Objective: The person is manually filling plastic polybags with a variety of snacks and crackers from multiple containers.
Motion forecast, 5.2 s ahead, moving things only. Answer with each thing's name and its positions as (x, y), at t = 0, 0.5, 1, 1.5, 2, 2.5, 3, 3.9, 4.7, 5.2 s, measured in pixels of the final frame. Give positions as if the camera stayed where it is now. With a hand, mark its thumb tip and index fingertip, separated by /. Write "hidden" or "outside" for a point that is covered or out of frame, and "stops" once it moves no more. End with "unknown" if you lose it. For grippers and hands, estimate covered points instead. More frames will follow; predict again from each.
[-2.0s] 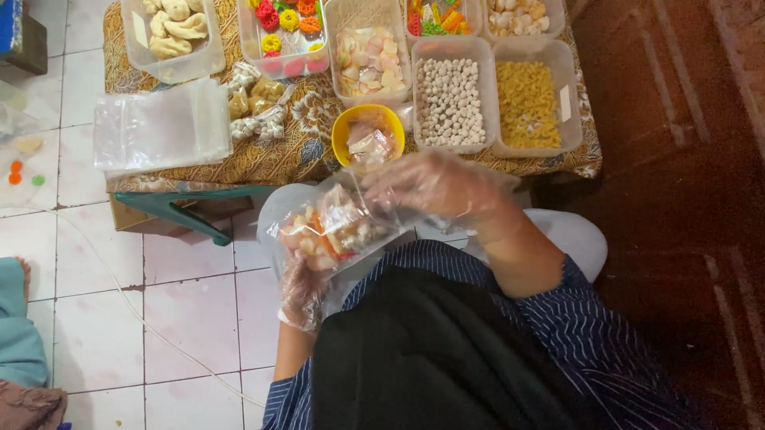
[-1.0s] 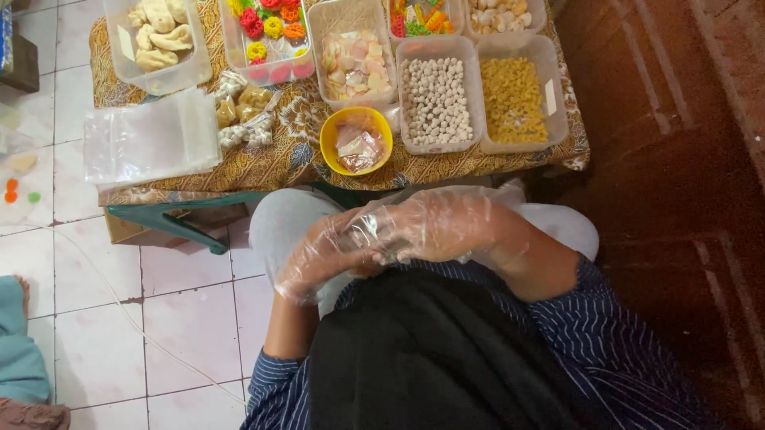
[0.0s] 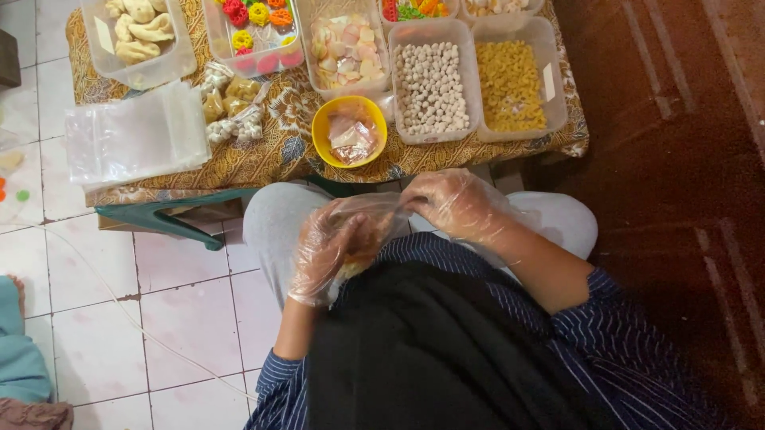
clear polybag of mixed snacks: (365, 236) (367, 241) (369, 240) (362, 246) (36, 288) (99, 230) (215, 165) outside stops
clear plastic polybag: hidden hidden hidden hidden hidden hidden hidden hidden (135, 128) (378, 152)
left hand: (380, 203)/(362, 196) (373, 203)/(364, 201) (371, 214)/(360, 213) (313, 222)/(321, 228) outside outside (85, 193)/(107, 199) (208, 138)/(206, 129) (157, 126)/(162, 123) (325, 196)/(336, 189)
right hand: (405, 205)/(400, 205) (392, 204)/(386, 205) (384, 207)/(384, 215) (385, 215)/(392, 210) (389, 186)/(394, 185) (397, 187)/(403, 186) (364, 208)/(346, 128) outside (549, 77)/(546, 67) (454, 129)/(444, 72)

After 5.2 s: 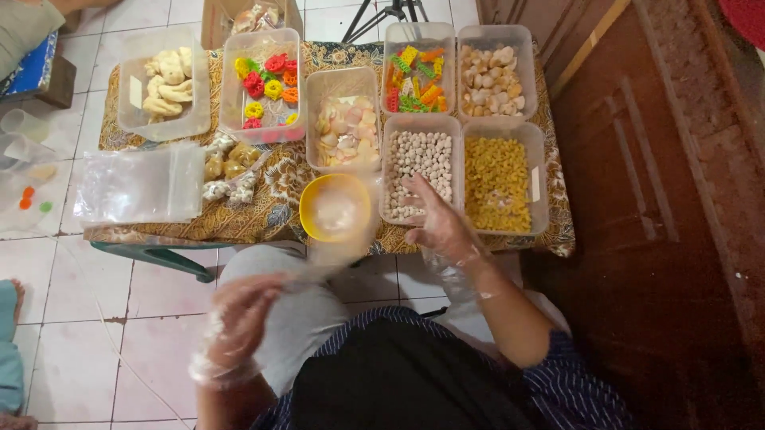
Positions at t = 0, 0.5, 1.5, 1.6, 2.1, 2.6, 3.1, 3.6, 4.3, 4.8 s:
clear plastic polybag: (335, 245) (393, 233) (366, 269) (362, 267) (276, 246) (370, 262) (352, 271) (355, 283) (425, 348) (331, 295)
left hand: (271, 285)/(286, 276) (332, 265)/(310, 230) (363, 333)/(351, 319) (353, 324)/(337, 326) (339, 291)/(326, 311) (400, 317)/(395, 318) (325, 267)/(321, 251) (310, 269)/(311, 269) (360, 397)/(417, 298) (332, 336)/(359, 252)
right hand: (411, 234)/(415, 172) (421, 221)/(435, 220) (344, 335)/(361, 336) (344, 334)/(362, 340) (354, 297)/(344, 289) (318, 237)/(307, 216) (318, 298)/(308, 244) (342, 299)/(330, 247) (404, 339)/(373, 309) (364, 284)/(350, 279)

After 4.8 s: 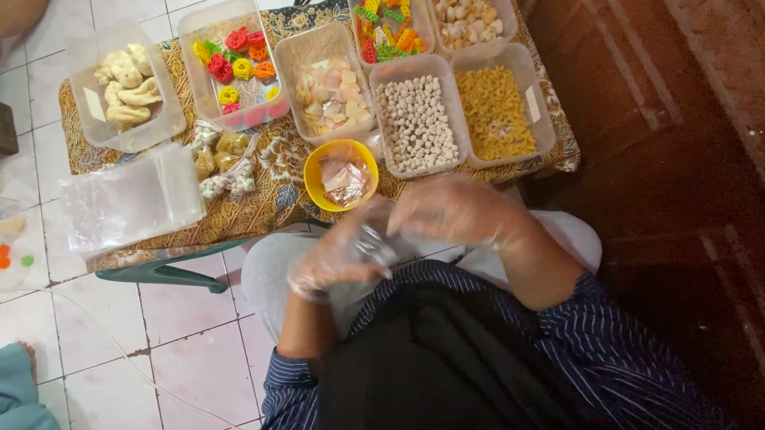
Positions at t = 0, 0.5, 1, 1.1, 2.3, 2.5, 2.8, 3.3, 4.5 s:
clear plastic polybag: (377, 245) (266, 225) (290, 220) (291, 218) (310, 200) (303, 207) stops
plastic container of small white balls: (417, 116) (418, 114) (434, 117) (430, 117) (420, 109) stops
plastic container of yellow macaroni: (501, 105) (501, 105) (515, 93) (514, 94) stops
left hand: (388, 283)/(392, 198) (251, 214)/(187, 184) (305, 209)/(235, 168) (307, 210)/(240, 167) (340, 215)/(287, 160) (331, 214)/(274, 160) (324, 213)/(277, 166) (337, 216)/(281, 162) (332, 215)/(273, 161)
right hand: (407, 226)/(390, 225) (455, 165)/(456, 161) (464, 166)/(478, 157) (446, 166)/(462, 145) (320, 118)/(324, 113) (320, 101)/(321, 98) (326, 87)/(321, 77) (321, 80)/(323, 68) (328, 103)/(327, 91)

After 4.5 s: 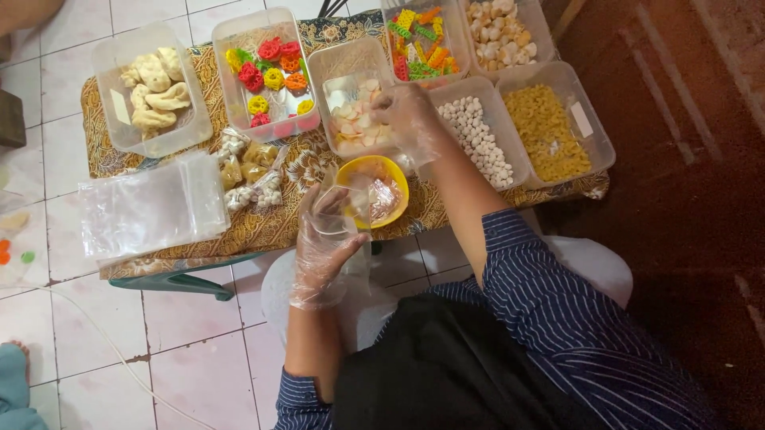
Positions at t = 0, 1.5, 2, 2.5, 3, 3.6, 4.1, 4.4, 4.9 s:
left hand: (373, 239)/(315, 181) (354, 234)/(295, 177) (367, 236)/(304, 179) (356, 235)/(289, 180) (374, 235)/(309, 178) (345, 227)/(275, 180) (376, 234)/(309, 178) (375, 236)/(309, 180) (348, 230)/(289, 182)
right hand: (367, 121)/(367, 109) (350, 141)/(363, 118) (334, 144)/(332, 138) (371, 135)/(375, 132) (341, 176)/(333, 150) (348, 143)/(352, 138) (337, 147)/(332, 132) (349, 133)/(354, 122) (386, 130)/(370, 123)

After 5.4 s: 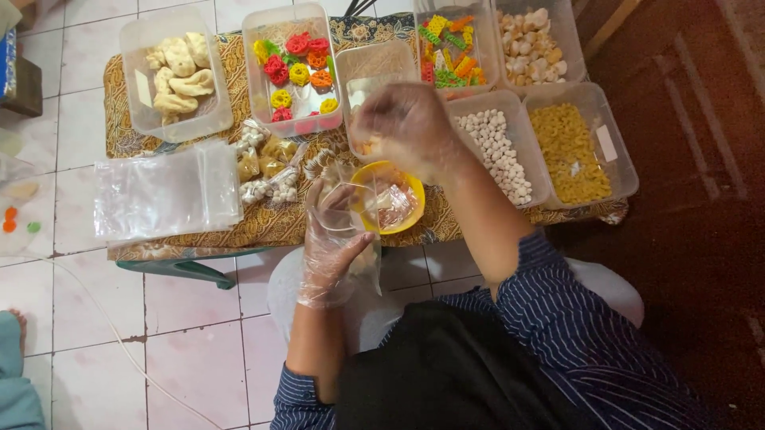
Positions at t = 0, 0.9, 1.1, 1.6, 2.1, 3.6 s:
left hand: (373, 236)/(320, 179) (376, 239)/(315, 178) (376, 240)/(323, 181) (387, 250)/(330, 187) (380, 246)/(323, 181) (380, 245)/(329, 183)
right hand: (356, 122)/(357, 114) (393, 117)/(389, 106) (366, 117)/(369, 100) (354, 186)/(347, 172) (369, 145)/(376, 125) (404, 141)/(399, 134)

